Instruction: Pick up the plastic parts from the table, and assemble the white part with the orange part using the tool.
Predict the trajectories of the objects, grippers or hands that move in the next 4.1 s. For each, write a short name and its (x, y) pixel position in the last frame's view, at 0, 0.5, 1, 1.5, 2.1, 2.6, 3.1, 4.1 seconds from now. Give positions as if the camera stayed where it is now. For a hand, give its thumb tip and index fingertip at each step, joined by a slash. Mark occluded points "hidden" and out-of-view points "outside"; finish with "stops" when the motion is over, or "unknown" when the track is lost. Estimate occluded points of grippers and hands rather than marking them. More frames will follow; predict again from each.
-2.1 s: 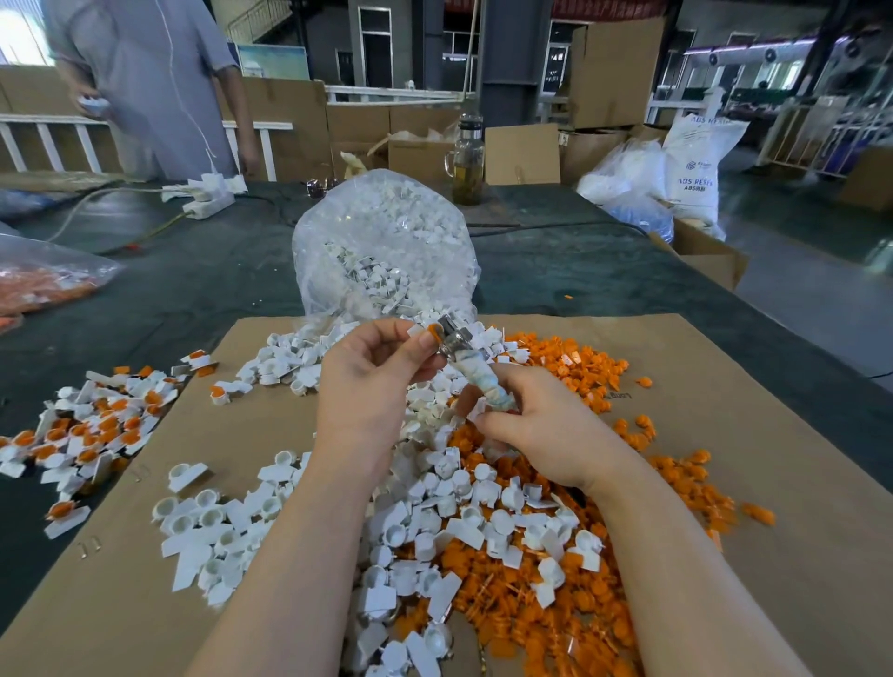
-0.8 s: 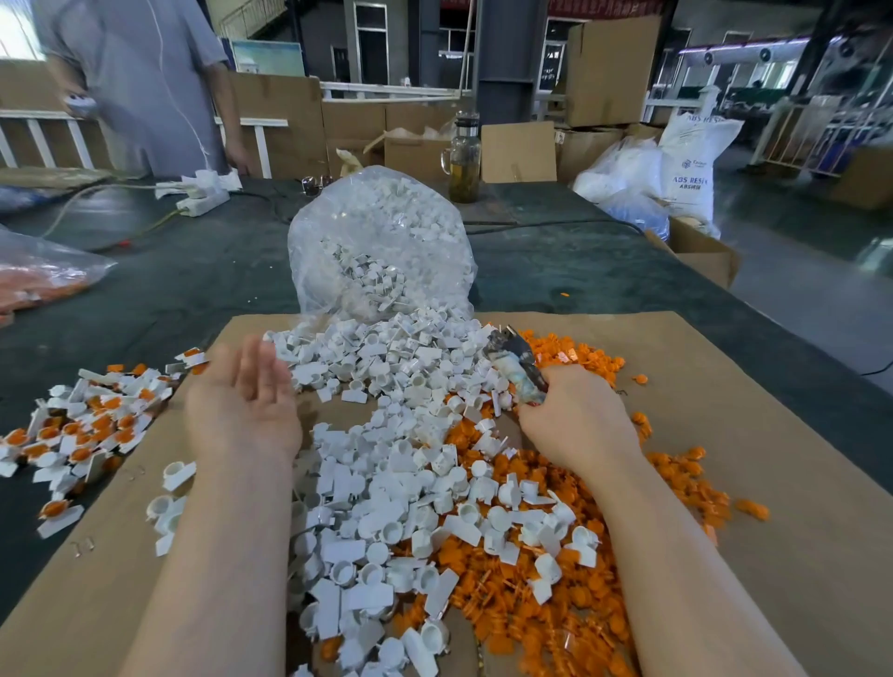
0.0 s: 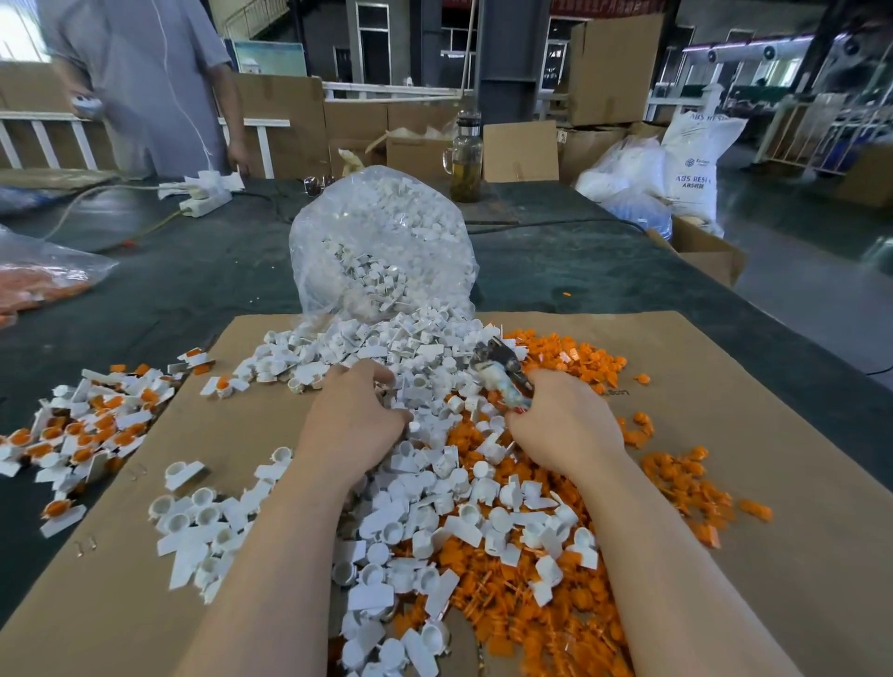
metal pliers with taped red handles: (507, 378) (533, 360) (512, 395) (523, 343) (499, 329) (498, 322) (503, 319) (492, 321)
white plastic part: hidden hidden hidden hidden (417, 342) (446, 352) (457, 348) (459, 350)
left hand: (406, 408)/(394, 374) (403, 394)/(413, 376) (385, 416)/(388, 389) (402, 364)/(401, 357) (422, 349)/(419, 344) (454, 357)/(447, 357) (462, 353)/(455, 350) (463, 356)/(461, 352)
right hand: (507, 406)/(518, 407) (536, 395)/(542, 398) (510, 424)/(523, 422) (501, 375)/(518, 378) (479, 361)/(482, 350) (471, 354)/(479, 337) (476, 352)/(487, 340) (468, 355)/(479, 350)

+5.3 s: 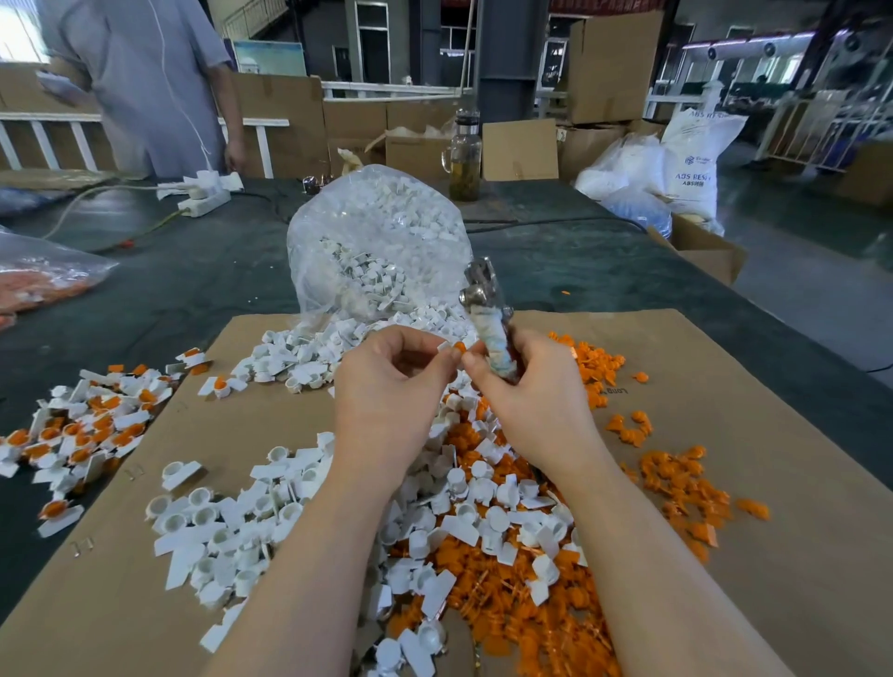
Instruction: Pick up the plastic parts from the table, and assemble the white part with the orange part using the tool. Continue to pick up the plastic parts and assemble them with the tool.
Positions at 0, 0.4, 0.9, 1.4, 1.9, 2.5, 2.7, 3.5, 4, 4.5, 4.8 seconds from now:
metal pliers with taped red handles: (490, 324) (491, 325) (478, 365) (469, 366) (474, 361) (517, 370) (514, 371) (501, 368) (509, 355) (502, 353) (506, 342)
white plastic part: (446, 346) (445, 344) (417, 329) (410, 327) (363, 326) hidden hidden hidden hidden hidden hidden
orange plastic part: (460, 348) (459, 346) (433, 329) (426, 326) (357, 317) hidden hidden hidden hidden hidden hidden
left hand: (455, 345)/(447, 349) (452, 344)/(444, 346) (426, 333)/(421, 330) (420, 333)/(417, 334) (360, 328)/(363, 325) (287, 332)/(284, 333) (380, 359)/(367, 357) (382, 396)/(388, 379) (397, 362)/(392, 361) (421, 386)/(416, 376) (434, 379)/(421, 352)
right hand: (460, 350)/(471, 352) (461, 353)/(469, 351) (454, 407)/(460, 396) (452, 402)/(451, 404) (463, 391)/(466, 392) (529, 398)/(537, 406) (527, 402)/(541, 403) (497, 392)/(522, 389) (488, 376)/(522, 385) (484, 376)/(515, 378) (486, 368)/(516, 355)

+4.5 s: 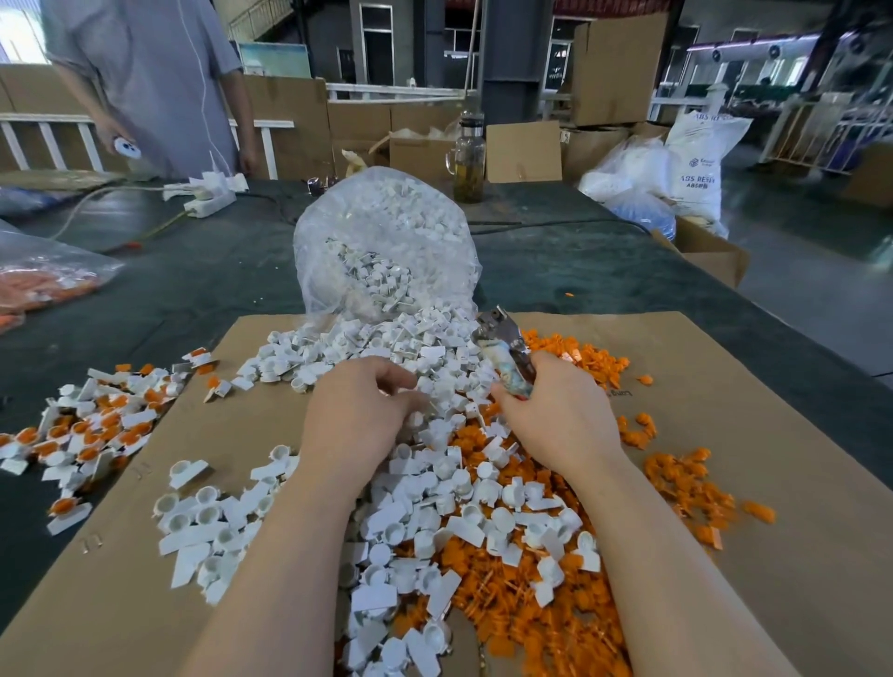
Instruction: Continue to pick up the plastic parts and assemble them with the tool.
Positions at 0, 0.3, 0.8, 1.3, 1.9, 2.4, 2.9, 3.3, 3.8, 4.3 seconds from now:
metal pliers with taped red handles: (507, 355) (511, 344) (499, 334) (496, 330) (487, 330) (492, 330) (493, 329) (492, 329) (488, 331) (500, 330)
white plastic part: hidden (420, 367) (426, 361) (423, 355) (442, 357) (453, 356) (460, 357) (465, 359) (461, 356) (447, 345)
orange plastic part: hidden hidden (482, 360) (475, 353) (463, 355) (470, 356) (475, 357) (477, 356) (475, 356) (460, 348)
left hand: (426, 386)/(421, 377) (439, 380)/(427, 353) (437, 364)/(438, 349) (440, 361)/(429, 337) (456, 371)/(439, 365) (462, 358)/(459, 359) (471, 364)/(468, 365) (474, 365)/(472, 363) (465, 359)/(465, 359) (454, 347)/(441, 347)
right hand: (488, 377)/(519, 379) (490, 369)/(521, 357) (478, 362)/(490, 349) (473, 358)/(483, 342) (464, 361)/(474, 344) (470, 360)/(484, 346) (471, 362)/(484, 348) (473, 363)/(486, 354) (475, 367)/(475, 344) (487, 366)/(481, 343)

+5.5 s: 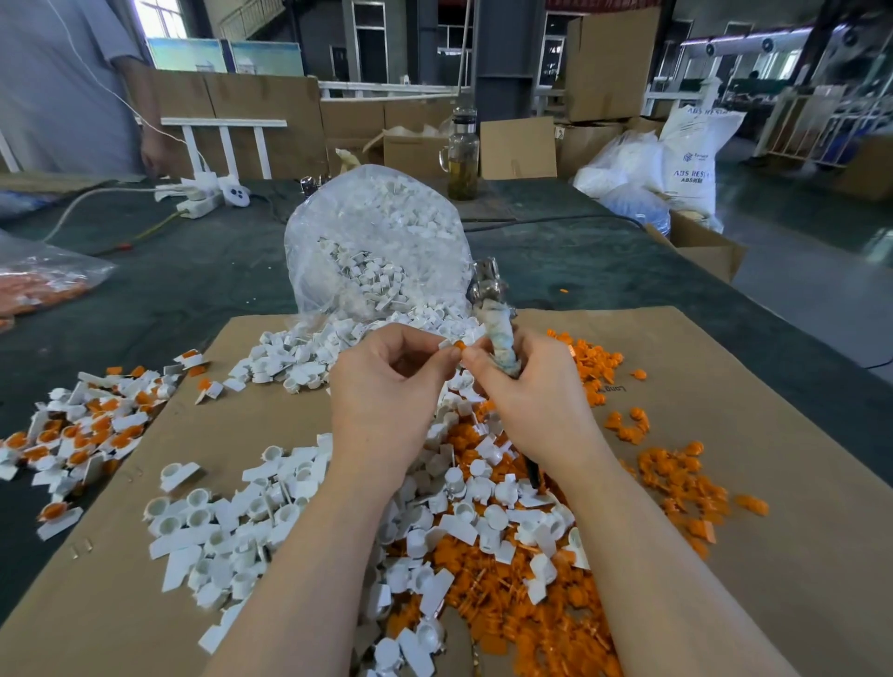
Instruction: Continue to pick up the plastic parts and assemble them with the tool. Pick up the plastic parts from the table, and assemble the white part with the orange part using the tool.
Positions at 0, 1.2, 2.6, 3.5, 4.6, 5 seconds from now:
metal pliers with taped red handles: (495, 322) (466, 368) (463, 361) (568, 357) (470, 345) (457, 358)
white plastic part: (446, 345) (406, 328) (191, 384) stops
orange plastic part: (460, 346) (423, 328) (194, 374) stops
left hand: (456, 345)/(447, 346) (419, 333)/(412, 333) (468, 355)/(460, 341) (384, 376)/(341, 366) (473, 428)/(453, 392) (447, 402)/(434, 397)
right hand: (465, 345)/(472, 359) (446, 398)/(447, 403) (466, 399)/(480, 385) (580, 407)/(616, 387) (472, 391)/(477, 372) (470, 398)/(477, 385)

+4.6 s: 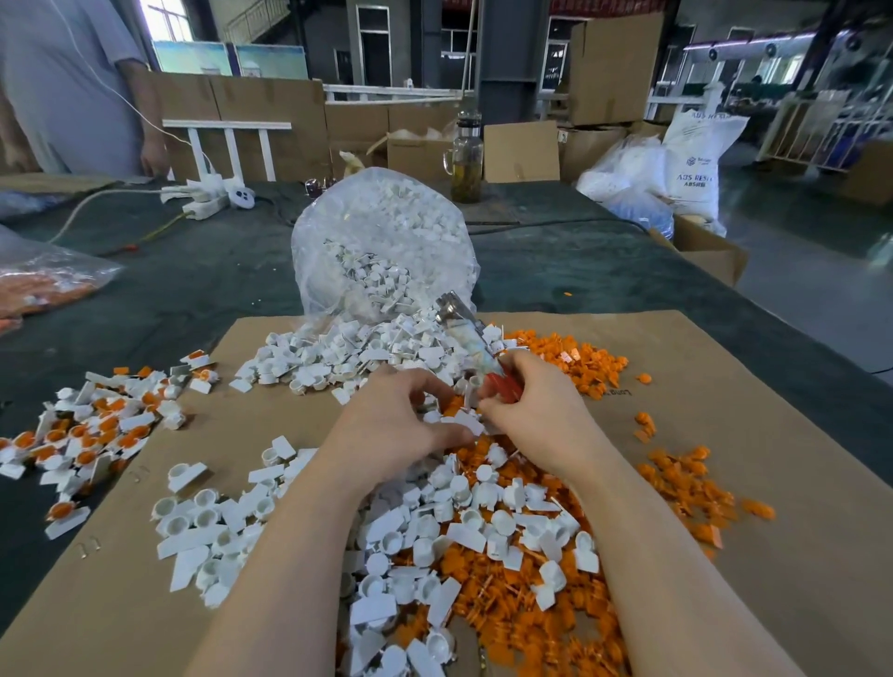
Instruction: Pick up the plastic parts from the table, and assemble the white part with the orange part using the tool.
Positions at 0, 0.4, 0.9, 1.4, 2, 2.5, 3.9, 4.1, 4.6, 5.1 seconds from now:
metal pliers with taped red handles: (476, 348) (462, 361) (491, 329) (434, 373) (471, 326) (519, 296) (486, 306) (483, 307) (473, 312) (483, 318)
white plastic part: hidden (447, 400) (422, 359) (364, 346) (409, 350) (438, 354) (449, 349) (449, 348) (447, 349) (419, 339)
orange plastic part: hidden hidden hidden hidden hidden (482, 332) (464, 344) (464, 344) (461, 348) (432, 336)
left hand: (479, 431)/(458, 394) (452, 404)/(440, 400) (427, 363)/(419, 363) (372, 349)/(369, 349) (420, 352)/(418, 349) (449, 358)/(442, 358) (460, 357)/(457, 358) (458, 357)/(458, 359) (457, 353)/(448, 360) (426, 335)/(422, 341)
right hand: (477, 394)/(483, 375) (475, 401)/(482, 387) (485, 378)/(492, 365) (460, 403)/(451, 379) (474, 366)/(473, 360) (475, 341)/(479, 340) (466, 349)/(474, 340) (463, 348)/(468, 337) (462, 355)/(465, 334) (470, 373)/(471, 372)

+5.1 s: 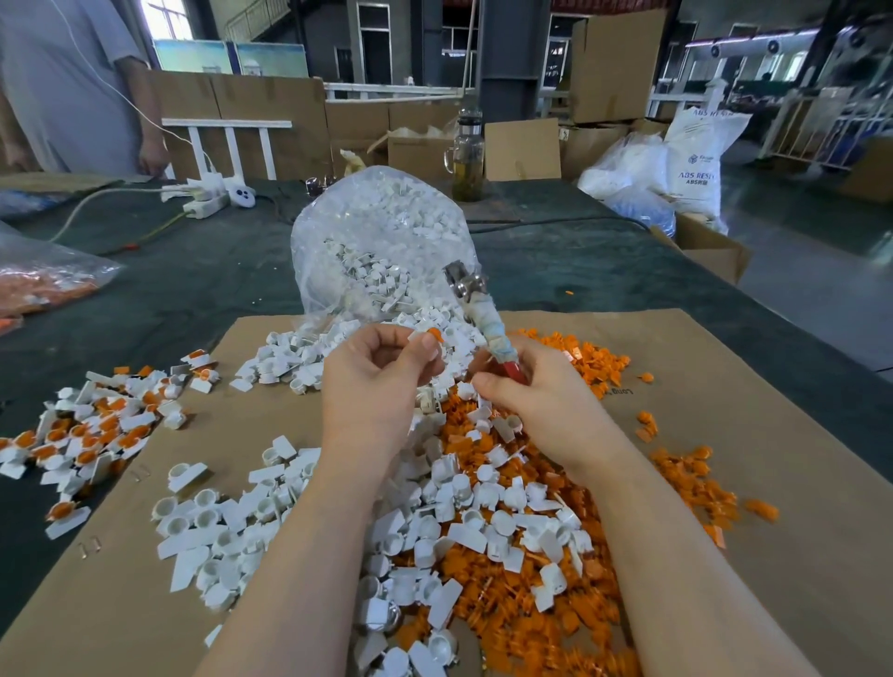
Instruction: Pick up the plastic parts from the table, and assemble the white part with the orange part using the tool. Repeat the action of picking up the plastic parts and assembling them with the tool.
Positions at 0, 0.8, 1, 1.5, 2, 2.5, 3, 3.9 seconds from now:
metal pliers with taped red handles: (484, 317) (462, 361) (460, 363) (460, 363) (459, 363) (496, 340) (469, 391) (467, 383)
white plastic part: (420, 338) (397, 327) (395, 331) (399, 332) (399, 332) (231, 375) (221, 380) (221, 380)
orange plastic part: (434, 335) (413, 323) (411, 327) (415, 329) (413, 330) (220, 373) (212, 382) (212, 382)
left hand: (427, 334)/(423, 341) (409, 325)/(407, 331) (406, 329)/(404, 335) (408, 332)/(410, 337) (407, 334)/(409, 339) (230, 386)/(238, 374) (344, 344)/(340, 343) (391, 378)/(388, 373)
right hand: (472, 373)/(472, 371) (476, 410)/(464, 413) (478, 412)/(466, 417) (471, 421)/(460, 414) (474, 407)/(465, 415) (500, 373)/(514, 398) (472, 426)/(485, 431) (470, 419)/(484, 423)

